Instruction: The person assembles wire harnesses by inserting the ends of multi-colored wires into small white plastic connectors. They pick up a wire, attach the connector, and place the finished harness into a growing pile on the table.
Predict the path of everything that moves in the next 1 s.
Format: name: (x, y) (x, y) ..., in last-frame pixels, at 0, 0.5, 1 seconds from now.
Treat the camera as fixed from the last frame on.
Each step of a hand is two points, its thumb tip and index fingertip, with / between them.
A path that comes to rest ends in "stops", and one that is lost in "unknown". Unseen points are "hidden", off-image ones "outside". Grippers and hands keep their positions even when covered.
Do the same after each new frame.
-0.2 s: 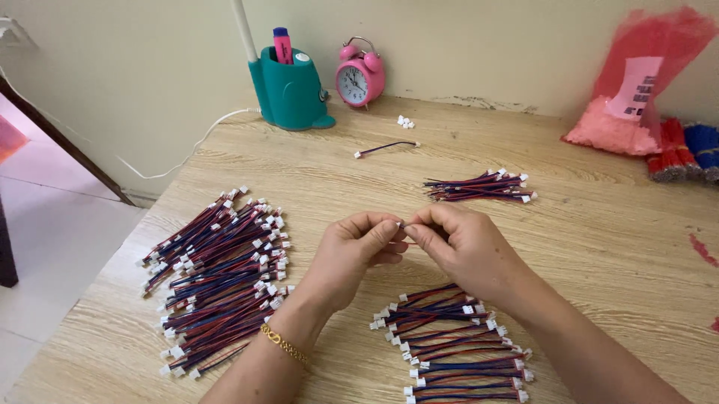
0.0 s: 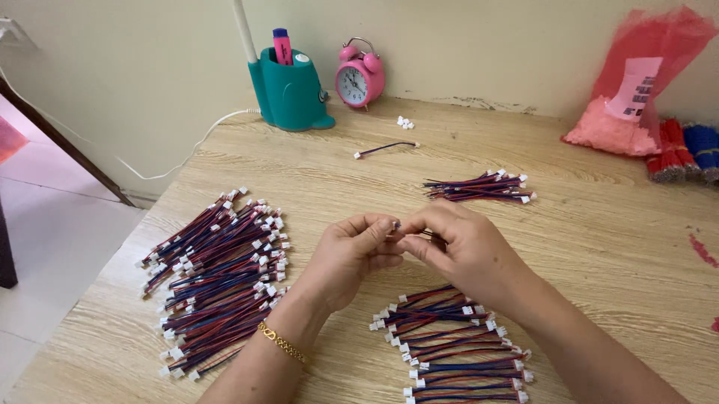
left hand: (390, 219)/(398, 226) (383, 216)/(386, 214) (388, 223)/(390, 214)
right hand: (407, 236)/(400, 234) (404, 241)/(406, 249) (412, 232)/(419, 238)

